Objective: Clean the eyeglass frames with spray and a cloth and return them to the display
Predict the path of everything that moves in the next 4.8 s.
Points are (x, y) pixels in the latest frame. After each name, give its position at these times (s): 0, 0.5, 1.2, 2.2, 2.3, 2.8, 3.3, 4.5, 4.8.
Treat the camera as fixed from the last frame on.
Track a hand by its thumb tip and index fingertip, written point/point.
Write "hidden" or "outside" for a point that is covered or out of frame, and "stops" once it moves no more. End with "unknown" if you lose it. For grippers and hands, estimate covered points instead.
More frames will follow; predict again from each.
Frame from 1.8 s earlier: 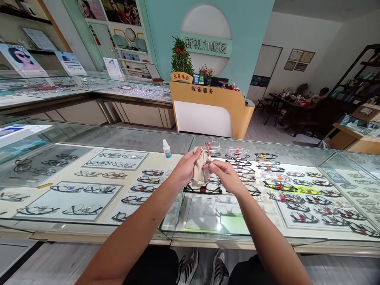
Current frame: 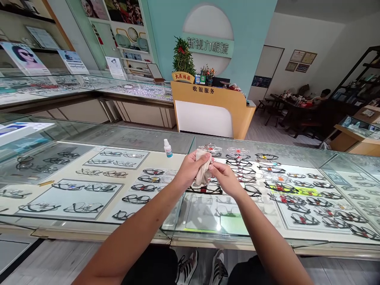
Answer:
clear-framed eyeglasses: (210, 159) (211, 157) (210, 159) (211, 158) (211, 158) (220, 152) (225, 150) (223, 150) (228, 149)
beige cleaning cloth: (202, 168) (202, 161) (202, 160) (203, 160) (203, 160) (200, 158) (192, 156) (211, 160) (217, 171)
left hand: (211, 153)/(208, 158) (209, 158)/(212, 152) (212, 157)/(211, 152) (209, 152)/(211, 150) (211, 155)/(211, 151) (195, 140)/(199, 146) (192, 149)/(191, 146) (215, 158)/(218, 151) (220, 164)/(225, 163)
right hand: (208, 166)/(210, 177) (214, 162)/(206, 170) (211, 163)/(205, 171) (212, 161)/(205, 169) (211, 162)/(205, 171) (222, 156)/(213, 162) (228, 154)/(219, 160) (217, 159)/(213, 155) (224, 156)/(219, 152)

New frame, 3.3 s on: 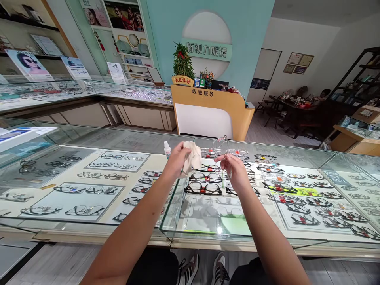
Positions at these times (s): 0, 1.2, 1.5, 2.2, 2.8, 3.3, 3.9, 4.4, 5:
clear-framed eyeglasses: (223, 151) (221, 151) (226, 150) (210, 160) (224, 154) (220, 155) (219, 167) (217, 122) (225, 110)
beige cleaning cloth: (191, 158) (210, 161) (215, 172) (202, 161) (191, 151) (181, 162) (162, 182) hidden hidden
left hand: (192, 150)/(191, 147) (213, 159)/(216, 152) (218, 164)/(223, 163) (205, 152)/(205, 149) (191, 152)/(194, 153) (200, 155)/(197, 136) (218, 173)/(214, 150) (211, 131)/(191, 105) (219, 122)/(198, 91)
right hand: (226, 155)/(218, 161) (215, 160)/(212, 156) (223, 157)/(218, 153) (205, 169)/(204, 174) (224, 159)/(217, 165) (226, 162)/(220, 170) (228, 164)/(223, 171) (228, 140)/(245, 114) (239, 125)/(254, 101)

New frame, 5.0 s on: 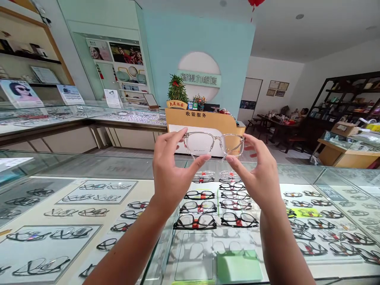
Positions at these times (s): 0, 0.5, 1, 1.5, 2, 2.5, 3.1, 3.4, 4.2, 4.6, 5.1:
left hand: (209, 156)/(189, 130) (210, 155)/(190, 132) (209, 153)/(193, 136) (210, 153)/(194, 137) (210, 155)/(190, 137) (208, 154)/(189, 133) (211, 155)/(190, 136) (213, 159)/(190, 137) (207, 151)/(190, 133) stops
right hand: (229, 157)/(241, 134) (228, 158)/(237, 139) (229, 157)/(242, 140) (230, 157)/(243, 139) (228, 159)/(231, 142) (227, 155)/(239, 133) (227, 155)/(237, 132) (225, 157)/(232, 135) (221, 154)/(237, 134) (242, 144)/(238, 137) (242, 144)/(229, 140)

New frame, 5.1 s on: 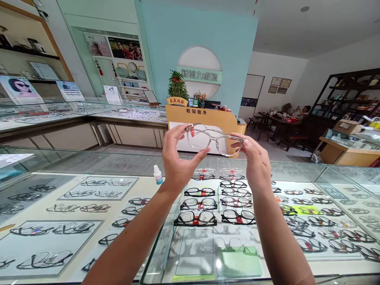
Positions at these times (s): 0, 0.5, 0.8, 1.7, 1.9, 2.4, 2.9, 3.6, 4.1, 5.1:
clear-framed eyeglasses: (214, 141) (215, 142) (215, 147) (212, 147) (216, 144) (213, 141) (212, 161) hidden hidden hidden
left hand: (209, 149)/(188, 125) (209, 149)/(192, 126) (212, 154)/(204, 130) (216, 160)/(209, 132) (209, 151)/(201, 135) (217, 152)/(217, 153) (210, 161)/(210, 164) (201, 181)/(202, 182) (201, 183)/(202, 184) (207, 172)/(205, 174)
right hand: (245, 140)/(231, 135) (244, 142)/(229, 140) (230, 151)/(226, 147) (222, 156)/(220, 157) (225, 152)/(223, 154) (216, 154)/(212, 150) (216, 157)/(222, 171) (214, 161)/(227, 173) (214, 160)/(229, 176) (209, 158)/(227, 174)

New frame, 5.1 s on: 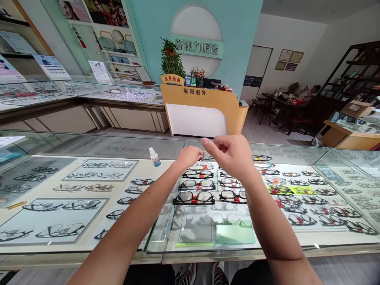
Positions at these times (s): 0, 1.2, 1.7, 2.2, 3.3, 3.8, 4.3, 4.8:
black-framed eyeglasses: (205, 157) (199, 175) (197, 176) (196, 181) (187, 169) (195, 179) (194, 181) (195, 185)
left hand: (204, 155)/(203, 157) (205, 167)/(205, 165) (201, 164)/(202, 164) (203, 166)/(203, 166) (194, 157)/(193, 157) (205, 171)/(200, 164) (161, 149)/(150, 148) (162, 152)/(159, 152)
right hand: (202, 140)/(223, 157) (208, 170)/(208, 172) (226, 158)/(225, 154) (214, 167)/(209, 162) (205, 173)/(210, 171) (200, 177)/(199, 170) (206, 171)/(203, 168) (209, 169)/(204, 168)

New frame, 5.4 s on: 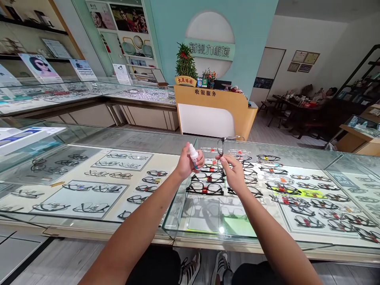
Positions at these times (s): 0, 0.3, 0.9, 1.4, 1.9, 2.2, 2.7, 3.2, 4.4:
beige cleaning cloth: (168, 176) (168, 176) (168, 176) (168, 176) (168, 176) (168, 176) (168, 176) (182, 168) (203, 160)
small white spray bottle with blue label: (194, 156) (196, 159) (201, 159) (210, 166) (187, 146) (171, 144) (170, 149) stops
black-framed eyeglasses: (221, 152) (218, 153) (211, 156) (223, 152) (224, 152) (225, 152) (224, 153) (225, 151) (218, 154)
left hand: (186, 140)/(197, 160) (190, 143)/(200, 163) (203, 149)/(204, 165) (214, 159)/(208, 174) (192, 146)/(190, 149) (175, 148)/(173, 148) (175, 156)/(171, 152) (191, 164)/(184, 162) (206, 151)/(209, 151)
right hand: (222, 158)/(215, 160) (219, 159)/(212, 162) (215, 163)/(206, 166) (225, 155)/(216, 157) (226, 154)/(218, 156) (226, 155)/(218, 157) (225, 154)/(218, 157) (226, 154)/(218, 156) (221, 158)/(213, 161)

